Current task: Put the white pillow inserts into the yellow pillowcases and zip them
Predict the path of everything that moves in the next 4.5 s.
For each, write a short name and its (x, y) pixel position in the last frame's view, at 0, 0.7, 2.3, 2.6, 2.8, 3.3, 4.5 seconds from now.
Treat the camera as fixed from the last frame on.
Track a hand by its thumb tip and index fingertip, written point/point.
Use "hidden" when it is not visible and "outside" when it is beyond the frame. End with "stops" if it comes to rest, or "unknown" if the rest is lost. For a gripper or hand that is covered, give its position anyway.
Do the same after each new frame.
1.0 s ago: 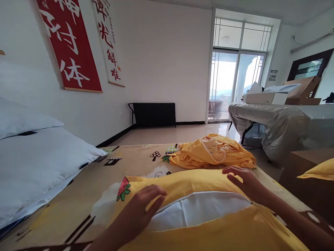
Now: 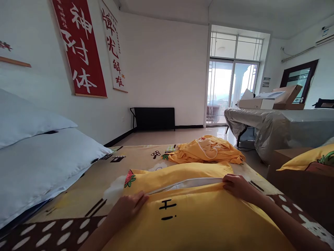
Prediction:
pillow in yellow "Hi" pillowcase: (193, 211) (191, 200) (190, 197) (191, 197) (191, 197) (192, 196) (196, 197)
left hand: (148, 195)/(141, 206) (231, 190)/(227, 185) (231, 185)/(231, 185) (230, 185)/(231, 185) (231, 184)/(230, 184) (232, 180)/(232, 183) (234, 182)/(231, 182)
right hand: (225, 185)/(225, 187) (236, 184)/(232, 184) (235, 187)/(234, 186) (235, 188)/(236, 187) (235, 187)/(236, 186) (235, 186)/(235, 184) (236, 186)/(239, 184)

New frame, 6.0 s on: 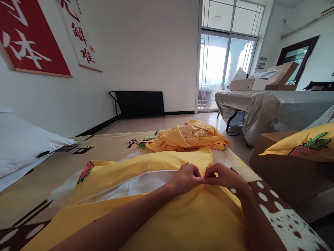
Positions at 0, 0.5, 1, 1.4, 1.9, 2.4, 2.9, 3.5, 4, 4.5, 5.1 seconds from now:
pillow in yellow "Hi" pillowcase: (146, 205) (145, 206) (146, 206) (146, 205) (147, 206) (147, 206) (148, 206) (146, 206) (150, 205) (149, 206) (149, 213)
left hand: (202, 182)/(200, 182) (198, 181)/(200, 182) (195, 191)/(197, 188) (197, 194)/(196, 198) (204, 180)/(203, 178) (201, 177)/(199, 184) (193, 175)/(190, 183) (189, 176)/(188, 183) (173, 178)/(169, 183) (167, 181)/(160, 191) (146, 187)/(143, 198)
right hand: (205, 183)/(207, 185) (200, 183)/(209, 187) (202, 182)/(207, 187) (203, 180)/(208, 187) (207, 180)/(207, 184) (205, 184)/(207, 183) (204, 182)/(208, 181) (196, 183)/(195, 183) (200, 183)/(199, 184) (200, 186)/(198, 187) (199, 186)/(198, 189)

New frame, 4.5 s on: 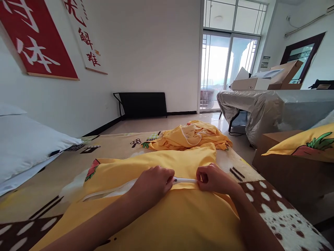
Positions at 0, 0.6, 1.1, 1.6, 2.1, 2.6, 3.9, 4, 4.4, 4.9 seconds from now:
pillow in yellow "Hi" pillowcase: (154, 202) (154, 209) (141, 221) (140, 210) (123, 222) (125, 225) (122, 220) (123, 220) (129, 220) (132, 220)
left hand: (171, 178)/(164, 188) (151, 184)/(149, 194) (149, 187)/(149, 196) (137, 191)/(136, 201) (127, 195)/(128, 204) (129, 199)/(127, 209) (102, 201)/(90, 217) (100, 202)/(87, 217) (82, 208)/(62, 221) (69, 211)/(50, 222)
right hand: (202, 184)/(201, 185) (202, 184)/(201, 187) (166, 187)/(165, 193) (163, 189)/(159, 194) (144, 194)/(140, 200) (138, 197)/(135, 206) (120, 202)/(118, 209) (120, 203)/(119, 210) (120, 204)/(117, 213) (98, 224)/(93, 229)

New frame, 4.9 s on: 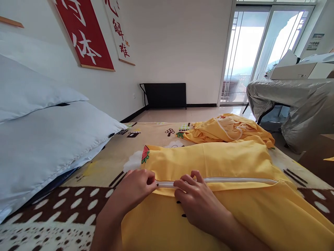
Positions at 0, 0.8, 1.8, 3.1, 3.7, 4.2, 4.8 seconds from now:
left hand: (156, 183)/(147, 189) (147, 188)/(145, 188) (152, 188)/(146, 193) (143, 187)/(146, 187) (144, 188)/(145, 188) (146, 187)/(146, 189) (160, 179)/(160, 181)
right hand: (182, 199)/(179, 202) (186, 206)/(178, 208) (189, 205)/(186, 206) (190, 204)/(186, 207) (192, 203)/(186, 206) (192, 203)/(187, 206) (194, 190)/(189, 195)

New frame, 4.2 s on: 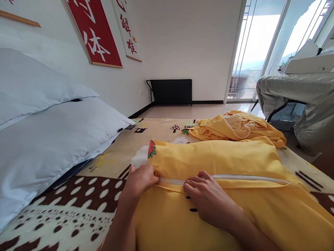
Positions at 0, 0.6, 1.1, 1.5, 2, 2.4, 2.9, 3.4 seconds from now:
pillow in yellow "Hi" pillowcase: (221, 199) (220, 198) (217, 199) (216, 204) (222, 195) (227, 203) (220, 196) (217, 191)
left hand: (152, 180)/(152, 182) (165, 173)/(165, 175) (188, 179)/(185, 184) (190, 173)/(181, 182) (168, 171)/(169, 160) (199, 164)/(200, 149) (173, 165)/(172, 155) (174, 152)/(177, 142)
right hand: (196, 198)/(192, 201) (198, 186)/(193, 191) (198, 177)/(197, 181) (235, 174)/(238, 179) (280, 182)/(280, 186) (228, 161)/(222, 150) (255, 167)/(253, 157) (247, 146)/(242, 142)

